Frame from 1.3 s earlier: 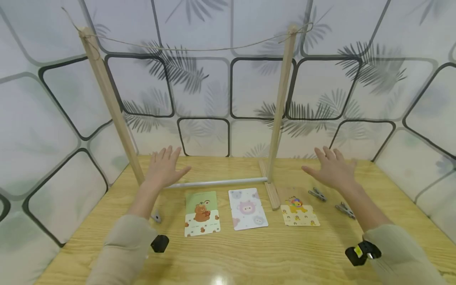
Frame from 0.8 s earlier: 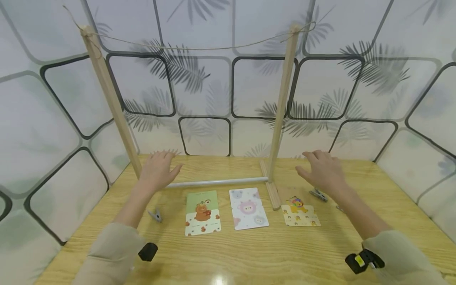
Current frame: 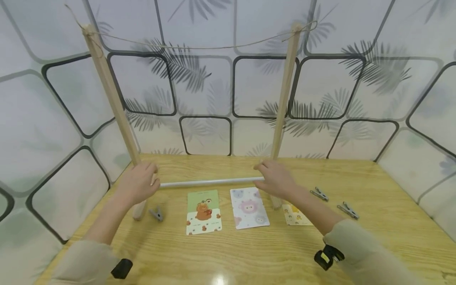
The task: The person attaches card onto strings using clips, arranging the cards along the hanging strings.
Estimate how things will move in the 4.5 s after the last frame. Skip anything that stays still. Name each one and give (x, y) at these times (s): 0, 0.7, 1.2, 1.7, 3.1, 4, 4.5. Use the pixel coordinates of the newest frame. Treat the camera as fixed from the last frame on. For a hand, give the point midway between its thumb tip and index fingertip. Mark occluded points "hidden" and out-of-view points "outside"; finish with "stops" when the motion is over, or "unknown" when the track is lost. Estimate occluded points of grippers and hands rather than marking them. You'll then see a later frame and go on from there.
gray clothespin: (157, 214) (157, 214) (157, 214) (159, 215) (166, 195) (166, 185) (166, 176)
left hand: (157, 176) (154, 195) (159, 203) (157, 212) (165, 193) (164, 185) (162, 176)
right hand: (255, 175) (234, 182) (225, 184) (220, 186) (208, 196) (208, 195) (211, 186)

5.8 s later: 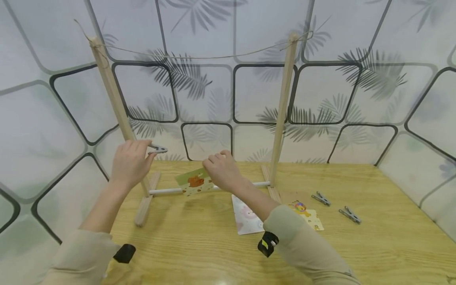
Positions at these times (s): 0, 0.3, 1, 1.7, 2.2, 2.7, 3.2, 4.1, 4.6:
green bear card: (195, 182) (194, 176) (192, 167) (187, 144) (187, 139) (189, 136) (188, 131) (188, 126) (181, 117)
gray clothespin: (157, 149) (156, 141) (145, 119) (131, 92) (123, 73) (120, 61) (122, 56) (123, 52) (129, 55)
left hand: (153, 148) (150, 140) (141, 116) (128, 88) (119, 68) (114, 56) (114, 51) (111, 46) (118, 47)
right hand: (207, 167) (207, 161) (205, 150) (202, 129) (203, 124) (204, 121) (202, 115) (201, 111) (195, 101)

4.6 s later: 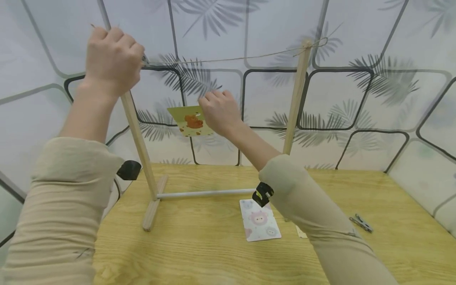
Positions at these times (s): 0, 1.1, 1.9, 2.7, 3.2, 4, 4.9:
green bear card: (192, 121) (184, 96) (177, 86) (170, 93) (162, 103) stops
left hand: (134, 51) (141, 58) (143, 58) (143, 55) (148, 61) (154, 87) (185, 126)
right hand: (207, 105) (199, 80) (195, 71) (187, 74) (193, 82) (218, 106) (261, 144)

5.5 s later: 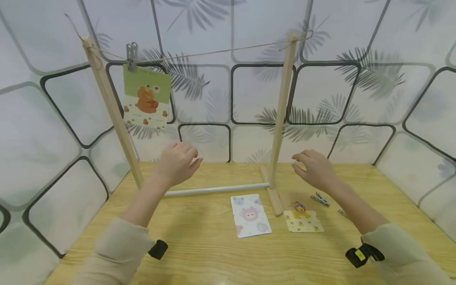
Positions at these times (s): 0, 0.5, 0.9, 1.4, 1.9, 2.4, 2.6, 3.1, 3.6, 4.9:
white card with pink pig: (250, 215) (250, 215) (250, 215) (250, 215) (250, 215) (251, 215) (251, 214) (247, 211) (241, 206) (217, 158)
gray clothespin: (320, 199) (320, 199) (320, 199) (320, 199) (320, 195) (317, 196) (317, 196) (320, 193) (321, 185) (303, 165)
left hand: (198, 159) (218, 177) (228, 189) (234, 197) (237, 202) (236, 199) (236, 197) (232, 191) (226, 184) (202, 144)
right hand: (292, 163) (313, 176) (319, 185) (318, 191) (318, 196) (316, 195) (318, 195) (320, 192) (319, 183) (298, 160)

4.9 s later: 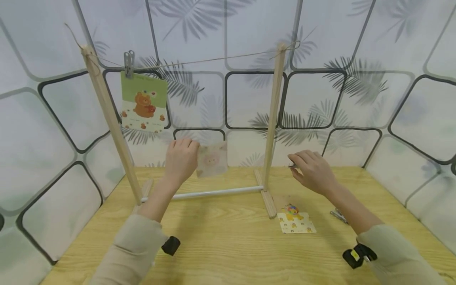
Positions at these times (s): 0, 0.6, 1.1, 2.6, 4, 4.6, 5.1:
white card with pink pig: (212, 159) (208, 152) (205, 140) (197, 111) (198, 106) (200, 106) (204, 104)
gray clothespin: (294, 165) (288, 157) (280, 149) (242, 102) (222, 61) (216, 66) (213, 68)
left hand: (197, 147) (192, 137) (190, 124) (178, 93) (179, 86) (180, 87) (186, 83)
right hand: (290, 162) (286, 155) (278, 147) (244, 100) (226, 61) (223, 61) (215, 66)

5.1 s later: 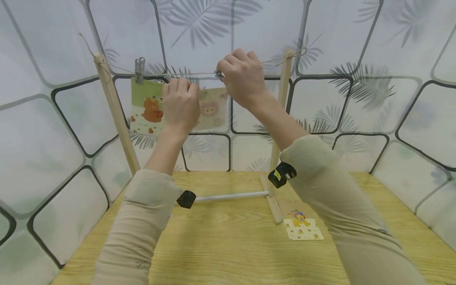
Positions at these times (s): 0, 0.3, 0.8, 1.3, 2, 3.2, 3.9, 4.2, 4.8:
white card with pink pig: (210, 109) (208, 107) (204, 101) (204, 95) (201, 87) (210, 108) stops
gray clothespin: (220, 74) (216, 75) (214, 75) (213, 77) (212, 75) stops
left hand: (194, 89) (190, 89) (186, 83) (187, 81) (188, 78) (188, 82) (183, 96) (183, 100) (198, 127)
right hand: (221, 72) (217, 75) (217, 75) (217, 75) (213, 75) (231, 85) (254, 98) (270, 108) (297, 135)

